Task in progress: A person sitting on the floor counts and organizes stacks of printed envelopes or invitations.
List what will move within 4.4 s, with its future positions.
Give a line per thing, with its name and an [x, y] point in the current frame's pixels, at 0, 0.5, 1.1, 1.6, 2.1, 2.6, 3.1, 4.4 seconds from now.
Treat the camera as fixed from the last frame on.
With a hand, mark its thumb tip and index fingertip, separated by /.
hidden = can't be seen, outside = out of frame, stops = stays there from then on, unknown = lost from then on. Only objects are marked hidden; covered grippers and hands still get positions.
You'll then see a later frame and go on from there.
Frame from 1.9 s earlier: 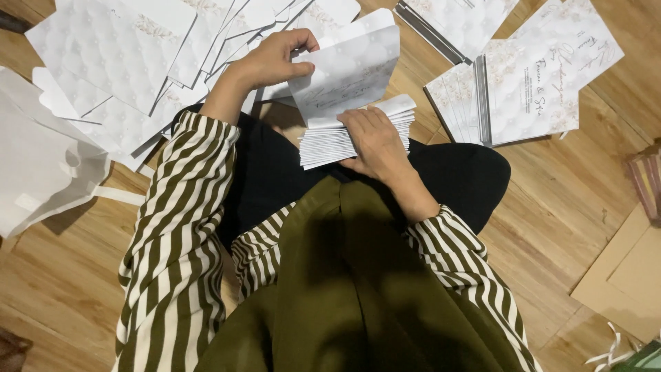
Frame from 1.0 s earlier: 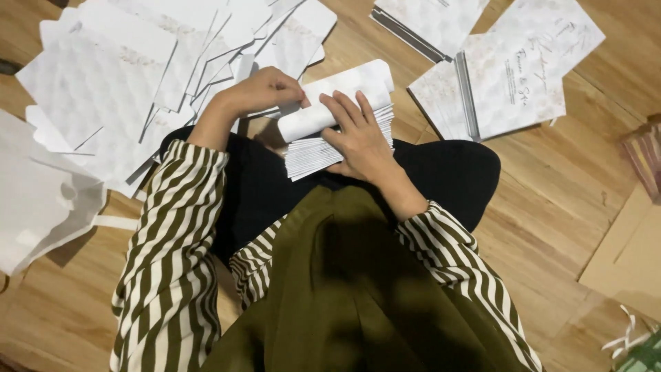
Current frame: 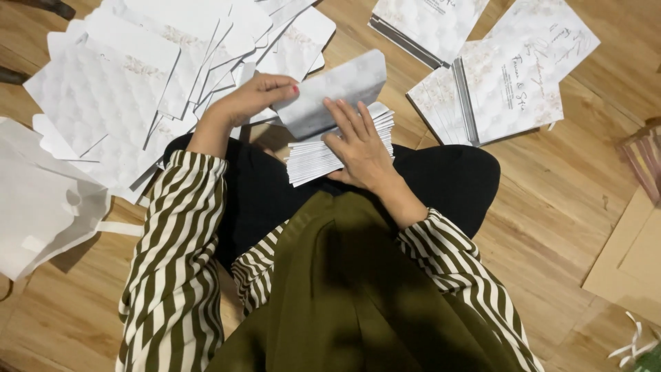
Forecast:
left hand: [291, 89]/[301, 91] [301, 111]/[304, 117] [298, 97]/[298, 97] [287, 78]/[289, 77] [297, 97]/[295, 107] [298, 110]/[296, 105] [313, 172]/[317, 115] [319, 168]/[308, 102]
right hand: [317, 182]/[327, 137] [327, 178]/[326, 141] [332, 179]/[331, 145] [320, 179]/[327, 133] [313, 176]/[330, 136] [329, 174]/[329, 137] [332, 172]/[326, 117] [351, 163]/[350, 97]

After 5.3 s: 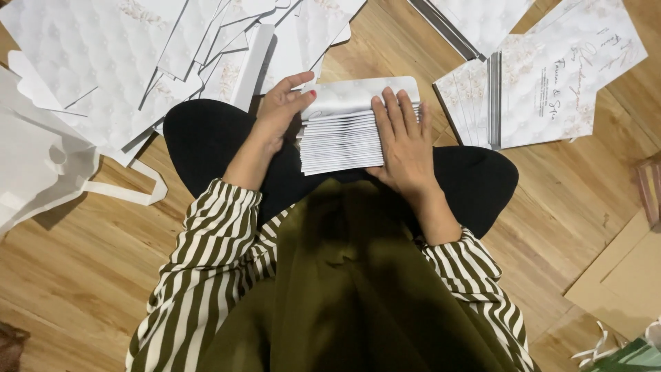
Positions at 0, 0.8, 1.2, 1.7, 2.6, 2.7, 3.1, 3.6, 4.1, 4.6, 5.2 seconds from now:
thick stack of white invitations: [359, 128] [362, 128] [363, 124] [363, 120] [364, 117] [362, 115] [354, 131] [355, 134] [363, 128] [364, 124] [363, 122]
left hand: [314, 94]/[310, 75] [311, 108]/[313, 84] [308, 112]/[302, 76] [310, 110]/[307, 63] [313, 102]/[302, 71] [315, 107]/[312, 87] [296, 117]/[302, 126] [299, 126]/[301, 135] [301, 91]/[301, 87] [349, 53]/[349, 42] [329, 64]/[330, 67]
right hand: [367, 167]/[373, 97] [356, 166]/[346, 97] [357, 161]/[342, 96] [355, 164]/[351, 89] [356, 157]/[351, 88] [353, 156]/[351, 90] [357, 165]/[355, 120] [358, 166]/[357, 128] [358, 169]/[349, 118] [356, 163]/[352, 118] [355, 161]/[353, 119]

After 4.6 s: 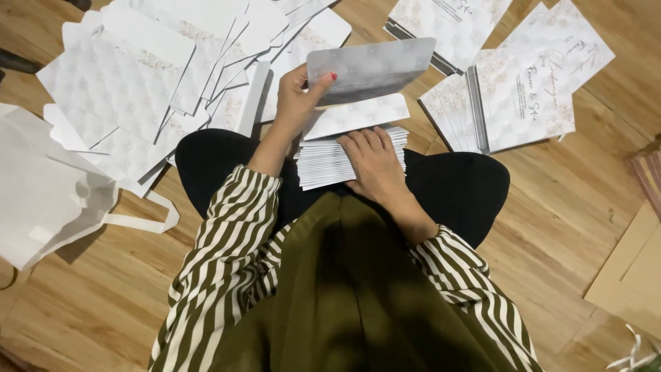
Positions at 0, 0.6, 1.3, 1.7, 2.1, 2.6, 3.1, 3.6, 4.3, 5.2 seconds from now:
left hand: [332, 80]/[332, 70] [316, 91]/[319, 94] [319, 108]/[326, 105] [319, 118]/[327, 113] [341, 186]/[334, 116] [328, 168]/[336, 121] [328, 167]/[327, 111] [330, 172]/[318, 107] [322, 169]/[325, 110] [324, 159]/[341, 114]
right hand: [351, 179]/[341, 137] [351, 176]/[343, 138] [350, 177]/[343, 113] [350, 175]/[346, 115] [352, 173]/[345, 114] [349, 166]/[345, 123] [358, 170]/[366, 115] [364, 158]/[374, 107] [355, 112]/[364, 118] [386, 123]/[386, 121]

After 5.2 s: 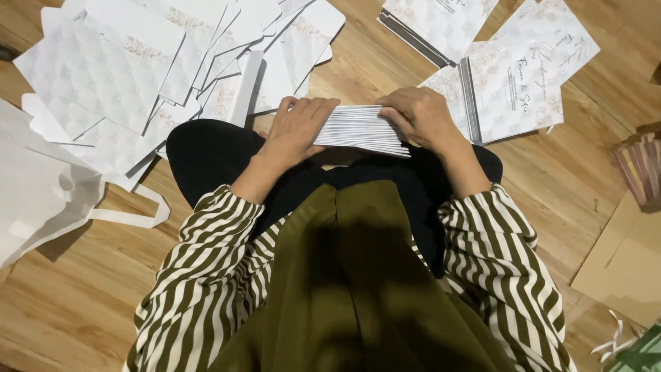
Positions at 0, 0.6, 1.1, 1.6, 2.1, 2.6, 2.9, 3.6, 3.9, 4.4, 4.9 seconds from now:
thick stack of white invitations: [354, 128] [357, 131] [349, 128] [347, 126] [361, 122] [368, 124] [373, 119] [422, 122] [406, 117] [405, 119] [388, 115]
left hand: [320, 147]/[337, 100] [316, 156]/[340, 105] [322, 134]/[341, 109] [318, 147]/[313, 106] [334, 140]/[317, 97] [325, 136]/[321, 109] [341, 138]/[330, 104] [338, 144]/[299, 93] [374, 145]/[361, 95] [376, 145]/[360, 102] [374, 132]/[390, 96]
right hand: [383, 108]/[382, 107] [370, 170]/[371, 102] [373, 143]/[367, 113] [376, 143]/[377, 106] [385, 147]/[403, 103] [394, 138]/[407, 118] [395, 137]/[413, 112] [406, 133]/[405, 105] [397, 125]/[385, 100] [377, 146]/[374, 96] [406, 137]/[421, 110]

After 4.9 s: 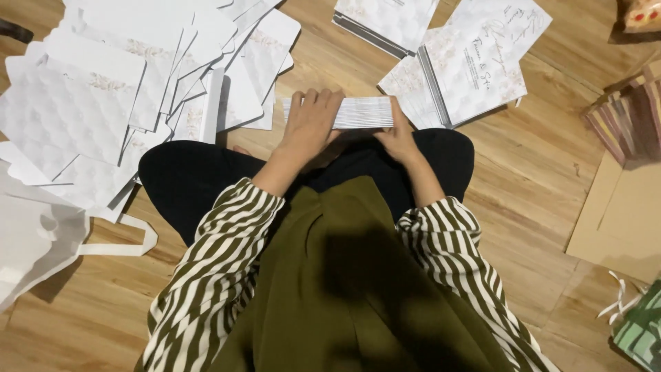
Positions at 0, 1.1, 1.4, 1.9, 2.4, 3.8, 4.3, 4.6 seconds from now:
thick stack of white invitations: [340, 113] [344, 122] [354, 116] [378, 76] outside [382, 3] stops
white printed invitation envelope: [78, 99] [78, 99] [78, 99] [78, 99] [78, 99] [108, 88] [170, 36] [323, 122]
left hand: [334, 132]/[340, 95] [307, 139]/[296, 116] [311, 127]/[304, 100] [333, 88]/[314, 61] outside [161, 89]/[106, 77] [146, 76]/[146, 52] [293, 131]/[296, 117]
right hand: [367, 132]/[374, 105] [371, 131]/[387, 105] [374, 131]/[388, 107] [387, 98]/[406, 78] [436, 9]/[456, 6] [356, 132]/[354, 104] [331, 120]/[346, 82] [357, 125]/[360, 103]

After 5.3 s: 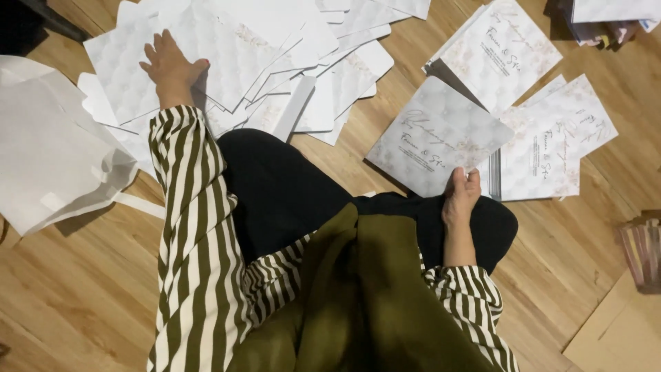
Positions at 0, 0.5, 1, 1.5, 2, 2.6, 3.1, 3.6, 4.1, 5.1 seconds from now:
white printed invitation envelope: [438, 137] [413, 148] [553, 130] [445, 144] [390, 142] [383, 144] [394, 152] [404, 152] [384, 151] [410, 142]
small bunch of white envelopes: [229, 57] [246, 53] [280, 18] [372, 123] [380, 127] [383, 129] [388, 135] [395, 137] [385, 140] [402, 130]
left hand: [204, 65]/[165, 33] [210, 59]/[179, 35] [226, 24]/outside [350, 132]/[330, 122] [358, 135]/[341, 135] [351, 153]/[339, 139] [358, 164]/[349, 144] [356, 153]/[356, 140] [347, 146]/[332, 134] [367, 128]/[358, 134]
right hand: [459, 171]/[461, 164] [429, 182]/[432, 173] [534, 172]/[550, 153] [391, 160]/[416, 138] [399, 169]/[415, 160] [402, 173]/[414, 167] [408, 169]/[416, 168] [412, 168]/[420, 165] [403, 171]/[416, 163] [420, 160]/[434, 154]

